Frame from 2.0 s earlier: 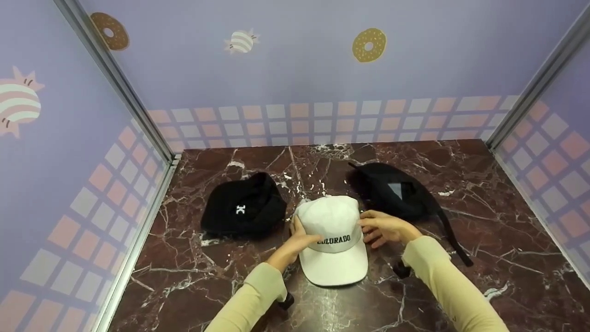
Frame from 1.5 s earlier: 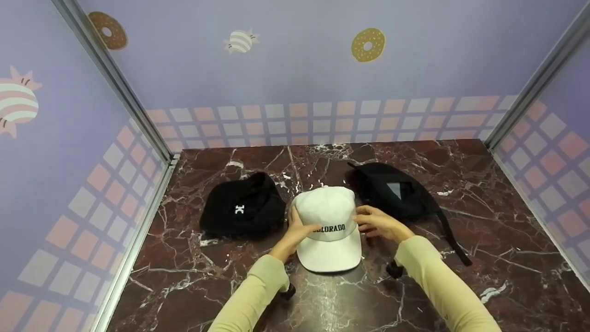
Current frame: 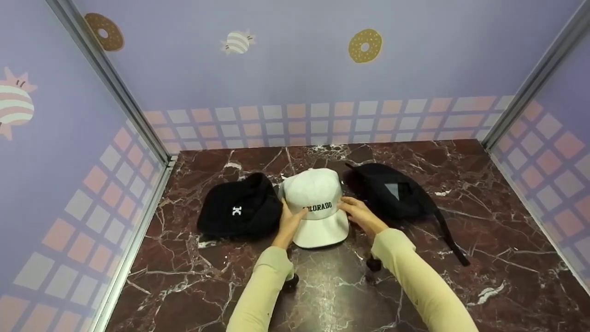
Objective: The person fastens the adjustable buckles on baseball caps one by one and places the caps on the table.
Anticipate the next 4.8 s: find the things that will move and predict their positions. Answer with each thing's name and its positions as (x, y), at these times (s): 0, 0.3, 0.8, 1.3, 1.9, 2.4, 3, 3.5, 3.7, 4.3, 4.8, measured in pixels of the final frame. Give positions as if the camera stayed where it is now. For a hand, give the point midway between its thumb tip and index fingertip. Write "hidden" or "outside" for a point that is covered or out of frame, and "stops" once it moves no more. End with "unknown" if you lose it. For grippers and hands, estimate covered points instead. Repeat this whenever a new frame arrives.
black baseball cap with long strap and metal buckle: (393, 192) (393, 192) (393, 192) (393, 191) (392, 192) (379, 193) (371, 195) (366, 195) stops
right hand: (336, 197) (340, 186) (381, 162) (412, 176) (423, 196) (408, 205) (391, 210) (386, 210) (383, 212) (389, 202) (371, 182)

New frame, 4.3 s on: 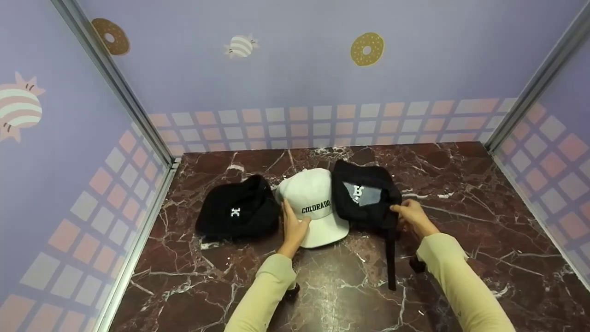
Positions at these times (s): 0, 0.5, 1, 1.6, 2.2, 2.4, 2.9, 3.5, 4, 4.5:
black baseball cap with long strap and metal buckle: (366, 196) (365, 195) (371, 195) (370, 197) (366, 200) (365, 202) (363, 209) (359, 209) stops
left hand: (292, 204) (292, 201) (292, 202) (292, 201) (317, 199) (328, 199) (347, 198) (347, 203) (332, 202) (325, 200)
right hand: (391, 204) (373, 184) (347, 184) (348, 184) (357, 185) (354, 188) (346, 194) (344, 196) (374, 201) (379, 216)

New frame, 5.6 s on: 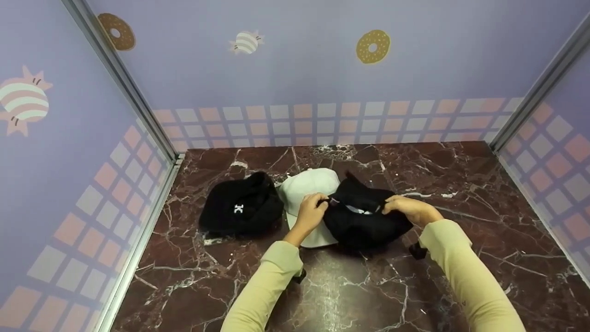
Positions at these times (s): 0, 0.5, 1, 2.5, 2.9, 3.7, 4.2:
left hand: (325, 198) (324, 205) (331, 203) (330, 207) (331, 208) (335, 209) (337, 209)
right hand: (380, 206) (372, 200) (347, 213) (354, 199) (355, 201) (358, 184) (358, 189)

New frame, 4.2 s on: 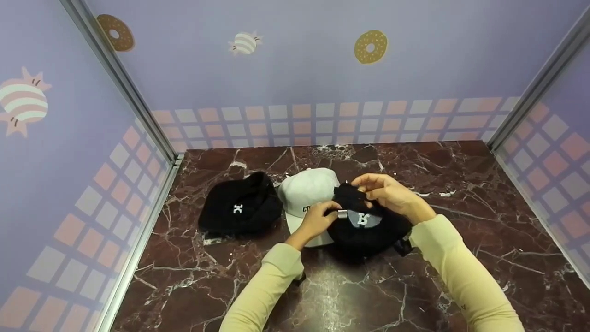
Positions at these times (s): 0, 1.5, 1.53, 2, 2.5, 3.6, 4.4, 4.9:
right hand: (357, 188) (351, 202) (351, 203) (348, 206) (348, 207) (347, 213) stops

